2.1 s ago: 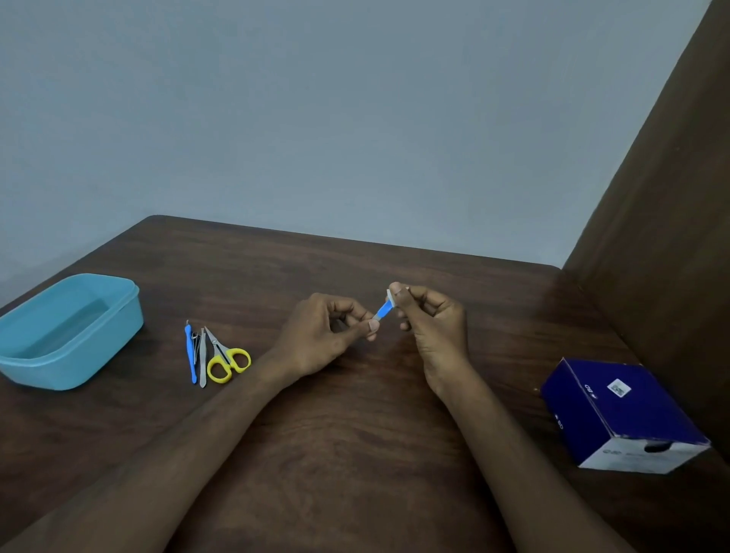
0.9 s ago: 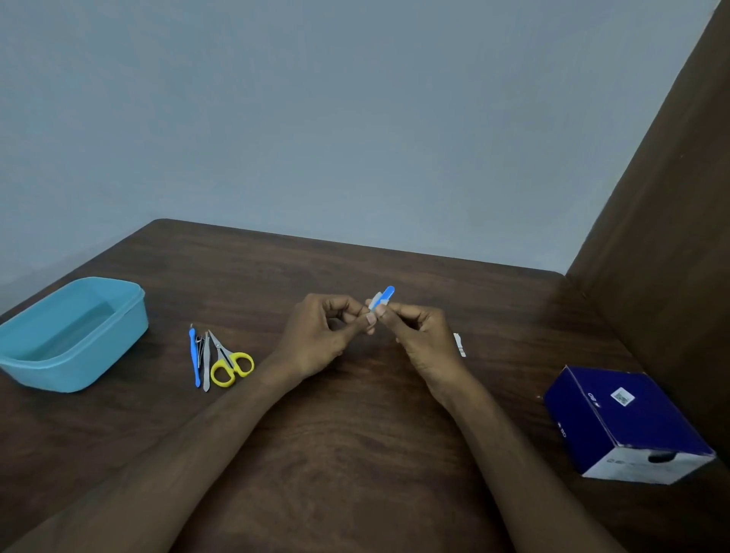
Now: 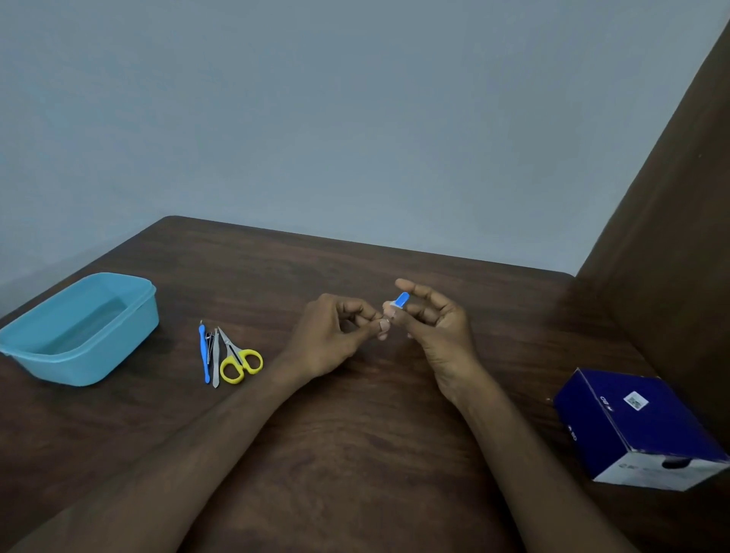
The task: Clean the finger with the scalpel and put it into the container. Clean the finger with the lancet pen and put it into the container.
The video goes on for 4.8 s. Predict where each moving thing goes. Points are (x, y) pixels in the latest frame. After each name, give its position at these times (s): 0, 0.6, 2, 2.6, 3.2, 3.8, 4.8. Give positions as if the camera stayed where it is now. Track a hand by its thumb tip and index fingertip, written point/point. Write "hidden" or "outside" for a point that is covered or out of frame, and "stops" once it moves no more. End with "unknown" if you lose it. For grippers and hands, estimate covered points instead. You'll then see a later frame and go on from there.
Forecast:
scalpel with flat blue handle: (391, 310) (388, 317) (391, 314) (371, 296) (307, 368) (21, 292) hidden
small white alcohol wipe: (394, 306) (408, 298) (428, 286) (387, 317) (372, 326) (274, 359) (274, 353)
left hand: (387, 324)/(383, 332) (384, 324)/(376, 328) (386, 320)/(385, 325) (370, 311)/(370, 306) (279, 375)/(282, 368) outside (170, 346)/(177, 340)
right hand: (388, 307)/(398, 284) (397, 297)/(413, 281) (421, 288)/(435, 280) (377, 322)/(375, 312) (358, 331)/(355, 325) (261, 366)/(278, 366) (263, 365)/(282, 348)

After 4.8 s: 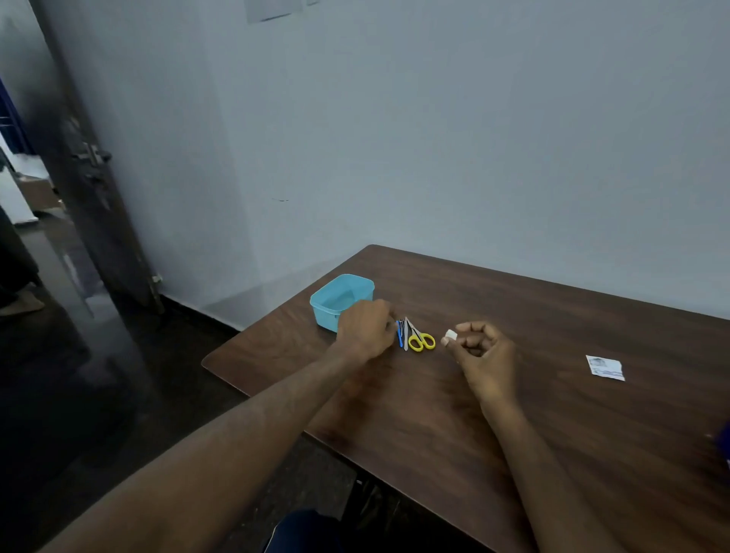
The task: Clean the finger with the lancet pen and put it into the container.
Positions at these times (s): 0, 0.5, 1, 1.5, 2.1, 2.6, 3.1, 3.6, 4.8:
slim blue lancet pen: (400, 333) (400, 333) (393, 327) (391, 328) (487, 294) (534, 295) (549, 312) (543, 304) (549, 304)
small white alcohol wipe: (451, 335) (453, 336) (452, 336) (459, 332) (508, 321) (544, 322) (550, 318) (540, 311) (543, 306)
left hand: (387, 320)/(389, 318) (393, 321)/(390, 319) (397, 331)/(377, 327) (379, 334)/(376, 329) (474, 310)/(474, 306) (518, 313)/(521, 306) (528, 324)/(537, 314) (528, 321)/(517, 307) (534, 327)/(519, 308)
right hand: (443, 341)/(456, 333) (445, 342)/(454, 337) (445, 342)/(462, 346) (456, 334)/(462, 329) (507, 319)/(511, 321) (549, 313)/(543, 323) (543, 322)/(556, 314) (544, 320)/(546, 317) (541, 309)/(539, 308)

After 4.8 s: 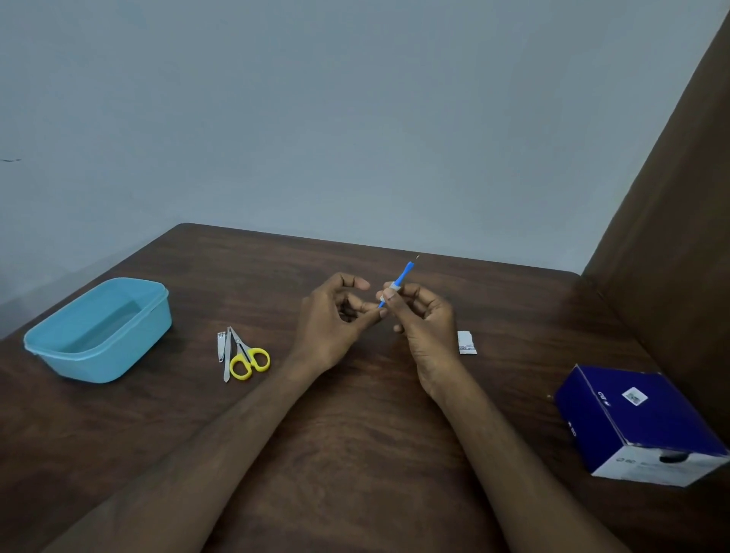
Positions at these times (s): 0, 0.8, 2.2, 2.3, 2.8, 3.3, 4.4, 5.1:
slim blue lancet pen: (398, 283) (404, 293) (398, 292) (396, 291) (401, 292) (407, 282) (354, 291) (355, 287)
small white alcohol wipe: (391, 287) (409, 283) (394, 291) (392, 292) (407, 282) (404, 284) (364, 315) (376, 311)
left hand: (385, 314)/(366, 293) (379, 312)/(386, 307) (379, 318)/(376, 313) (381, 318)/(374, 313) (384, 314)/(387, 309) (383, 306)/(386, 313) (357, 274)/(348, 287) (343, 270)/(349, 276)
right hand: (389, 291)/(388, 289) (417, 278)/(414, 284) (395, 292)/(394, 296) (394, 293)/(394, 295) (404, 285)/(407, 286) (398, 290)/(401, 286) (362, 315)/(361, 327) (372, 310)/(368, 322)

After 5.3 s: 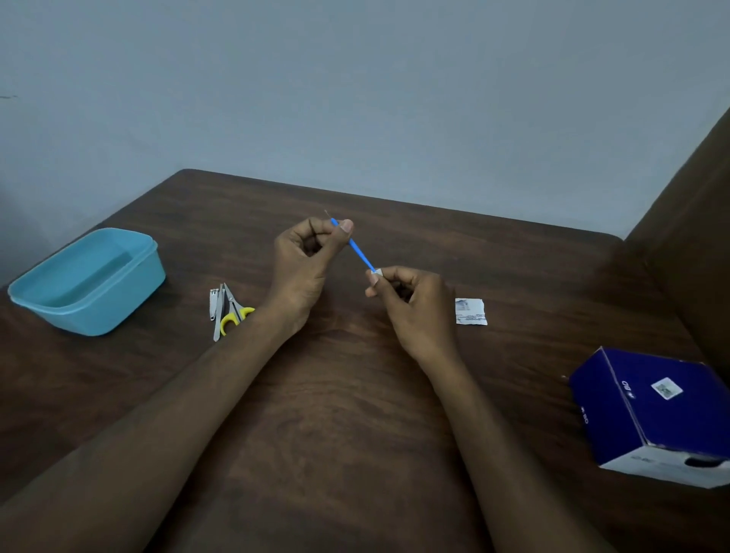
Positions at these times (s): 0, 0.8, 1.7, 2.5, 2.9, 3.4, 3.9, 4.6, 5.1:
slim blue lancet pen: (355, 246) (361, 247) (371, 254) (378, 272) (408, 250) (405, 264) (415, 264) (411, 260) (409, 257)
small white alcohol wipe: (376, 273) (376, 269) (376, 265) (378, 264) (407, 246) (431, 238) (446, 240) (436, 238) (442, 237)
left hand: (348, 229)/(342, 245) (347, 233)/(359, 227) (359, 241)/(370, 235) (372, 250)/(380, 247) (390, 275)/(398, 281) (392, 290)/(380, 283) (393, 278)/(394, 281) (389, 274)/(389, 282) (385, 272)/(387, 271)
right hand: (373, 272)/(369, 282) (372, 269)/(368, 275) (374, 266)/(364, 272) (374, 265)/(365, 277) (406, 249)/(398, 248) (422, 239)/(418, 237) (435, 237)/(428, 242) (423, 239)/(414, 244) (430, 236)/(420, 243)

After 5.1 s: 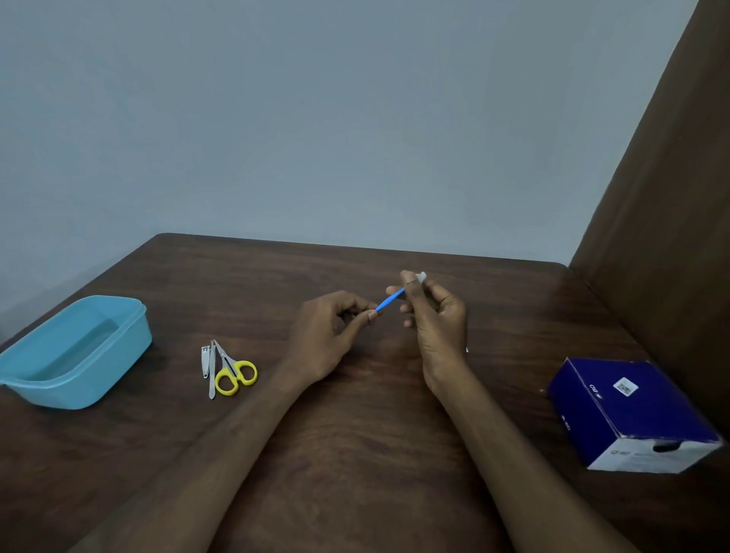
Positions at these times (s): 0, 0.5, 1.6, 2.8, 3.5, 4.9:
slim blue lancet pen: (392, 298) (391, 295) (375, 306) (340, 297) (344, 304) (36, 363)
small white alcohol wipe: (420, 277) (414, 290) (367, 308) (361, 317) (357, 324) (264, 394)
left hand: (372, 313)/(374, 312) (369, 313)/(372, 313) (357, 289)/(361, 291) (324, 273)/(327, 278) (328, 277)/(335, 280) (52, 328)/(29, 339)
right hand: (409, 277)/(401, 284) (416, 289)/(411, 283) (366, 311)/(367, 318) (376, 318)/(357, 308) (358, 327)/(356, 324) (271, 399)/(261, 392)

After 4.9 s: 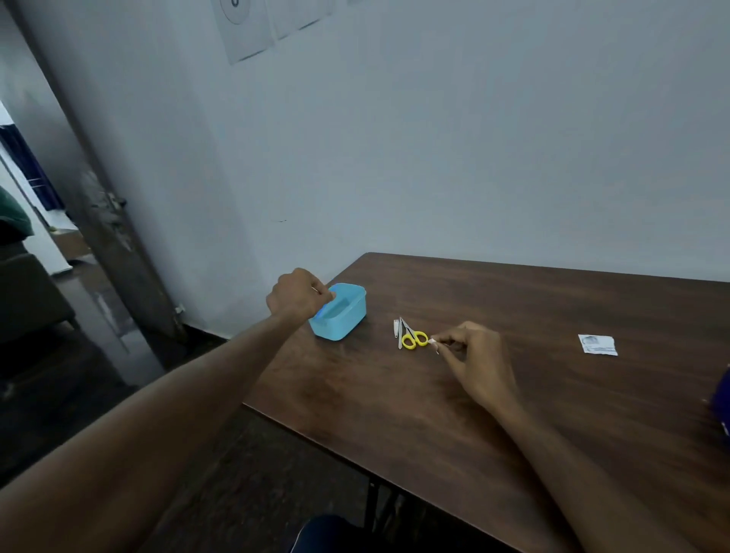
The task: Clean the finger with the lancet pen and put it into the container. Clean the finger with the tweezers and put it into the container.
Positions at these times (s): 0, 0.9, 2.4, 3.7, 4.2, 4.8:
slim blue lancet pen: (323, 308) hidden (338, 311) hidden hidden hidden
metal tweezers: (400, 334) (400, 334) (391, 318) (499, 301) stops
small white alcohol wipe: (432, 342) (441, 342) (470, 330) (518, 308) (514, 306) (505, 312)
left hand: (330, 292)/(321, 296) (332, 289)/(328, 288) (389, 317)/(388, 324) (495, 303)/(500, 307) (497, 298)/(503, 302) (501, 301)/(510, 303)
right hand: (436, 347)/(431, 340) (443, 345)/(441, 344) (470, 327)/(468, 331) (520, 309)/(519, 308) (518, 307)/(519, 305) (507, 310)/(511, 314)

